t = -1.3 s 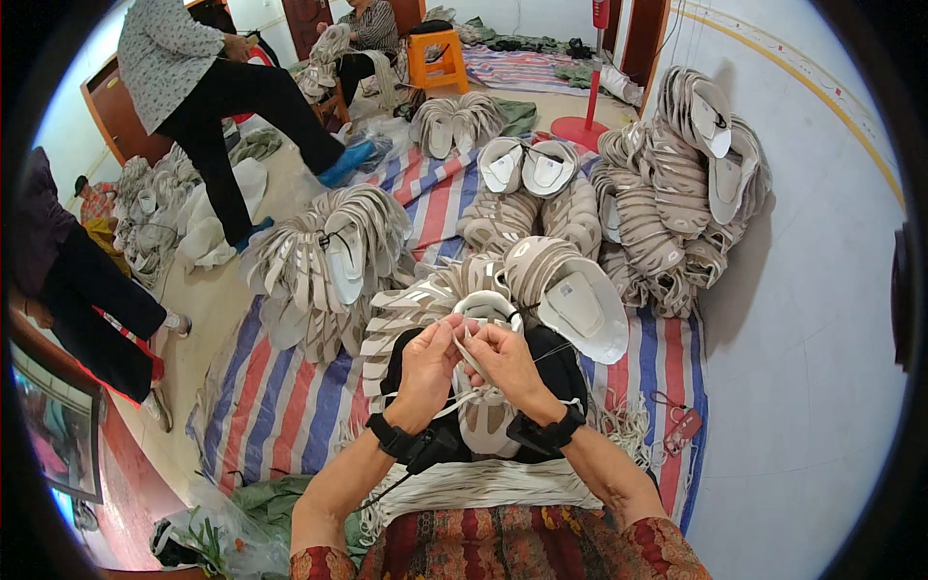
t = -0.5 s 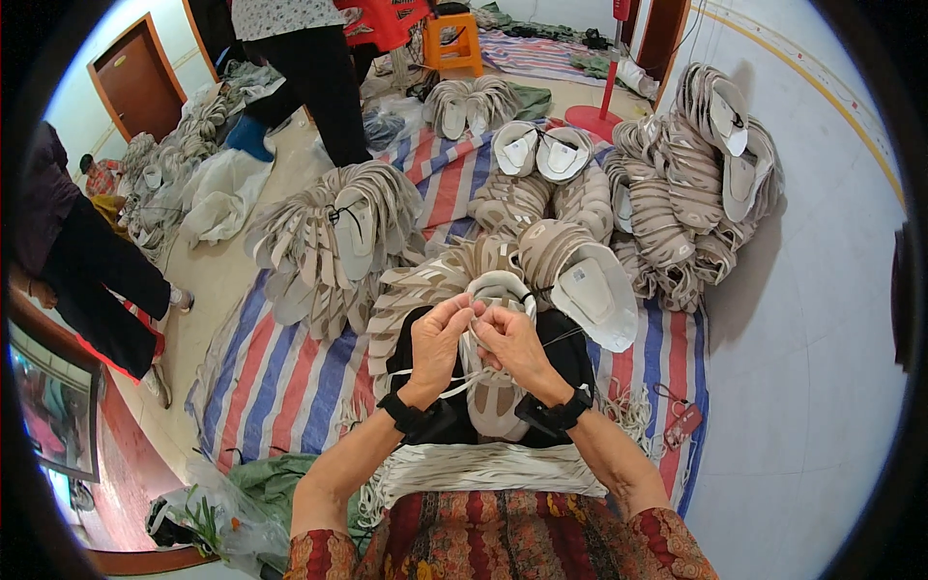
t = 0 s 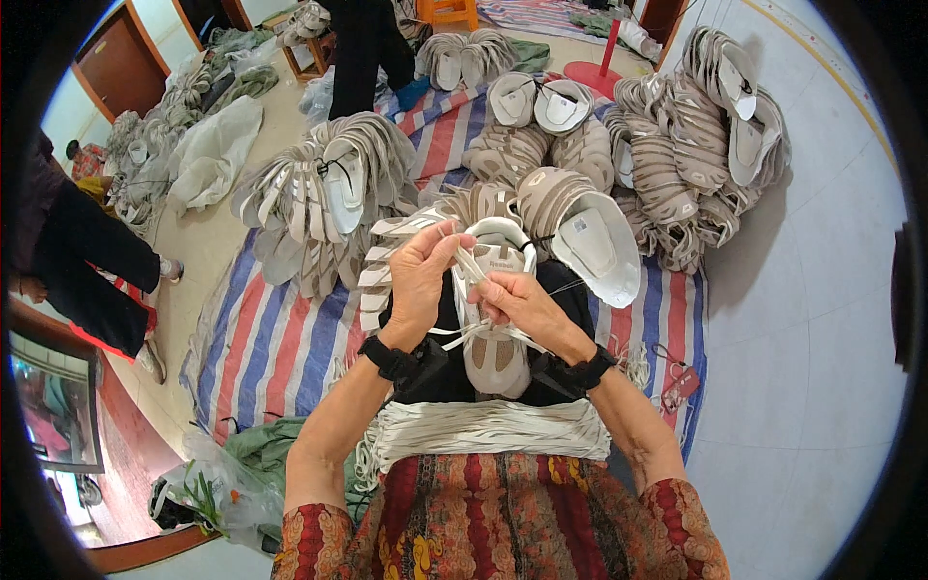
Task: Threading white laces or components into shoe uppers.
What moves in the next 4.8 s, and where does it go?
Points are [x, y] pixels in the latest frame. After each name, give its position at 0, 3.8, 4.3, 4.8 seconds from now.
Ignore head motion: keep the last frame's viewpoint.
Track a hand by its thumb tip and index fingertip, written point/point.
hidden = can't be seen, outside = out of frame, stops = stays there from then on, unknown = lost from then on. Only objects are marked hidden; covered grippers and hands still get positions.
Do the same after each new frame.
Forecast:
beige and white shoe upper: [497, 322] [503, 284] [501, 307] [501, 307]
white shoelace: [478, 328] hidden hidden [501, 318]
left hand: [450, 238]/[454, 224] [511, 388]/[515, 379] [499, 335]/[506, 326] [355, 217]/[361, 251]

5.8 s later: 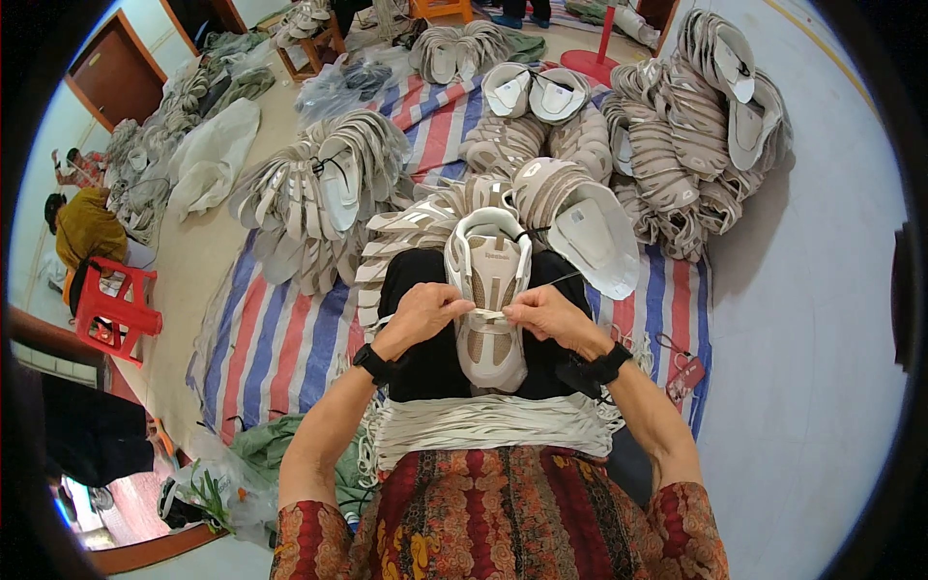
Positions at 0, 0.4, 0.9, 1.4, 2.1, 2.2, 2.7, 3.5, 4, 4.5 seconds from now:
white shoelace: [490, 313] [509, 322] [492, 319] [468, 347] [481, 333] [485, 331] [498, 336] [470, 337] [469, 332] [473, 341]
left hand: [465, 306]/[451, 311] [472, 317]/[460, 317] [290, 359]/[287, 360] [171, 445]/[172, 443] [233, 324]/[233, 307] [319, 297]/[319, 274] [499, 302]/[499, 303] [459, 317]/[462, 323] [463, 308]/[459, 309] [467, 313]/[459, 310]
right hand: [505, 310]/[513, 329] [543, 316]/[552, 322] unknown

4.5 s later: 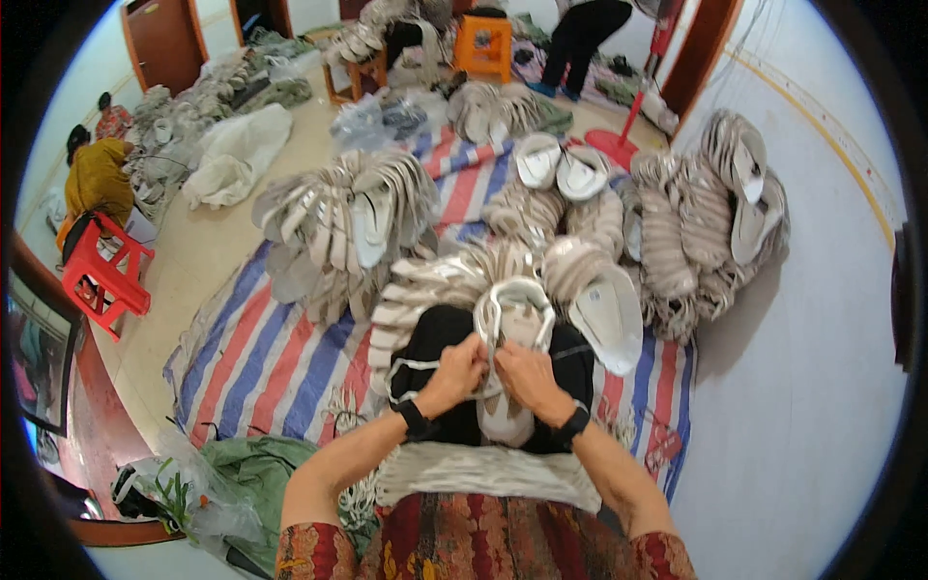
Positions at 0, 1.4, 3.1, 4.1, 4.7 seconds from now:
white shoelace: [486, 389] [497, 377] [502, 367] stops
left hand: [483, 362]/[477, 359] [483, 376]/[470, 372] [326, 309]/[326, 303] [229, 271]/[222, 263] [462, 344]/[462, 329]
right hand: [500, 367]/[501, 364] [524, 372]/[523, 355] [570, 336]/[569, 332] [534, 379]/[528, 351] [529, 375]/[531, 368]

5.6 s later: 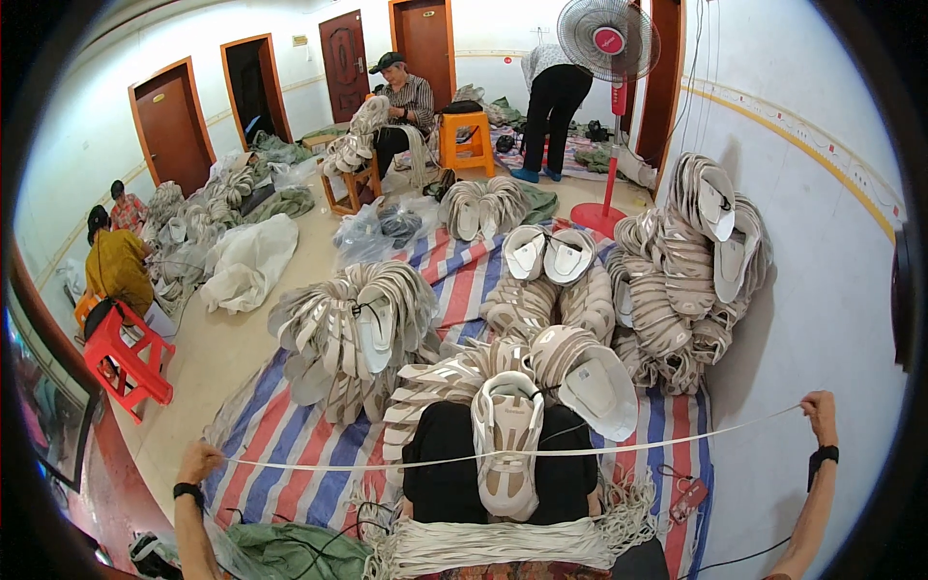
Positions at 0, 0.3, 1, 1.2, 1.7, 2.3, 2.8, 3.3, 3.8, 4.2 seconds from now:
white shoelace: [508, 454] [504, 460] [503, 452] [504, 458] [507, 452] [512, 459] [503, 455] [509, 467] [486, 455] [487, 454]
left hand: [220, 459]/[220, 459] [160, 477]/[161, 478] [431, 431]/[427, 399] [479, 461]/[478, 447] [268, 444]/[268, 445] [145, 445]/[143, 437] [437, 418]/[442, 408] [524, 435]/[525, 436] [475, 443]/[476, 444] [481, 441]/[477, 441]
right hand: [804, 405]/[805, 406] [828, 416]/[831, 414] [540, 472]/[545, 449] [528, 480]/[531, 469] [749, 416]/[752, 422] [788, 444]/[785, 437] [541, 448]/[536, 451] [530, 444]/[533, 445] [500, 454]/[499, 439] [495, 462]/[490, 439]

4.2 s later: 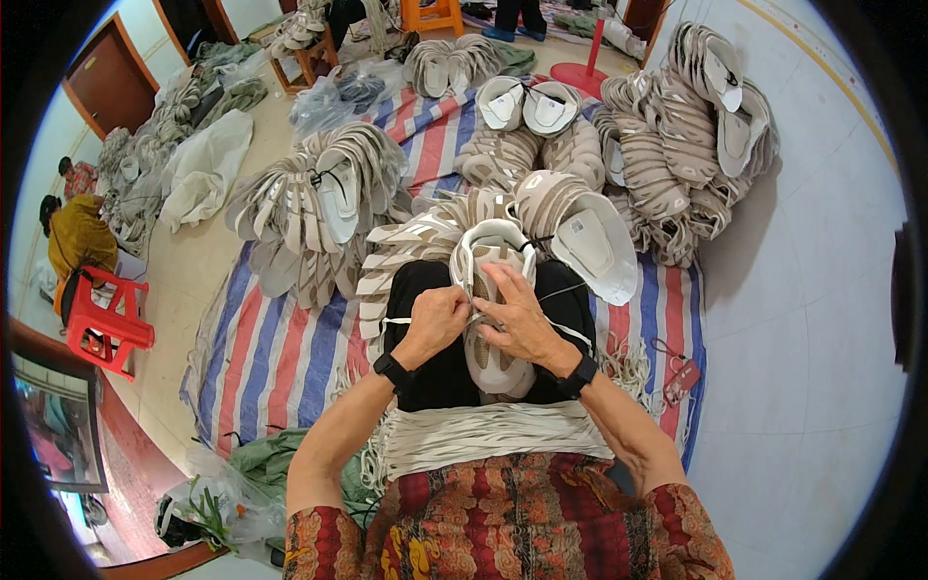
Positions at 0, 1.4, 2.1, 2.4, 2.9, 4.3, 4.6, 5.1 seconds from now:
white shoelace: [474, 319] [506, 336] [495, 316] [501, 313] [499, 310] [496, 304] [495, 300] [494, 308]
left hand: [467, 304]/[462, 304] [509, 308]/[510, 304] [457, 294]/[457, 271] [470, 285]/[461, 282] [337, 262]/[329, 273] [449, 308]/[446, 291] [462, 302]/[457, 297] [335, 310]/[335, 311]
right hand: [484, 329]/[477, 301] [517, 318]/[518, 318] [538, 374]/[531, 332] [612, 318]/[604, 276] [564, 316]/[555, 294] [556, 295]/[557, 303] [585, 284]/[581, 300] [672, 299]/[673, 302]

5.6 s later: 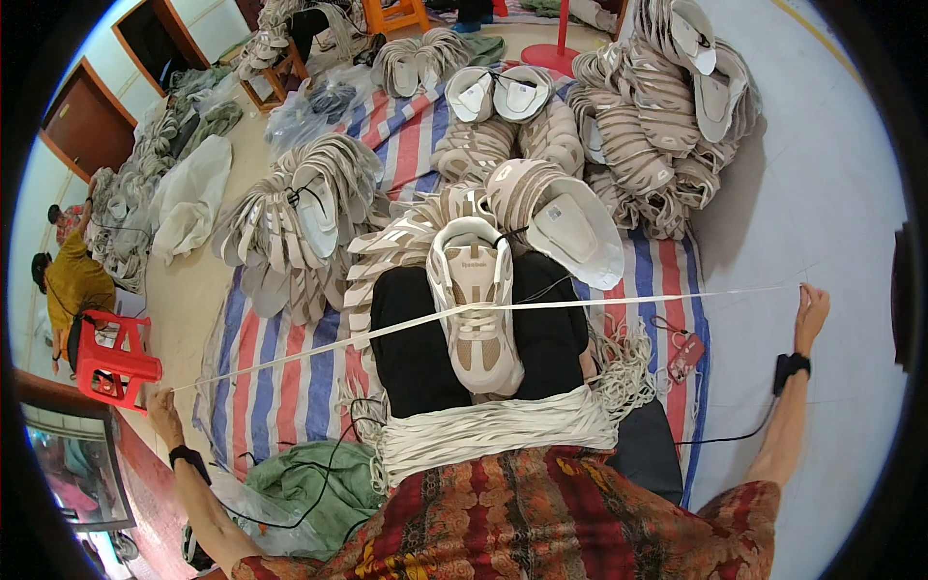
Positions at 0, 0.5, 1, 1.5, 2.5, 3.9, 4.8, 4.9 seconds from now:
white shoelace: [476, 310] [477, 311] [483, 319] [473, 315] [460, 321] [483, 317] stops
left hand: [171, 391]/[169, 387] [353, 288]/[357, 271] [492, 279]/[495, 276] [432, 293]/[437, 293] [450, 311]/[458, 276] [473, 294]/[472, 291] [465, 265]/[464, 246] [462, 266]/[461, 246]
right hand: [803, 290]/[805, 286] [531, 298]/[521, 292] [511, 298]/[508, 304] [503, 293]/[507, 279] [465, 305]/[463, 298] [507, 309]/[500, 278] [495, 297]/[495, 289] [494, 299]/[495, 295]

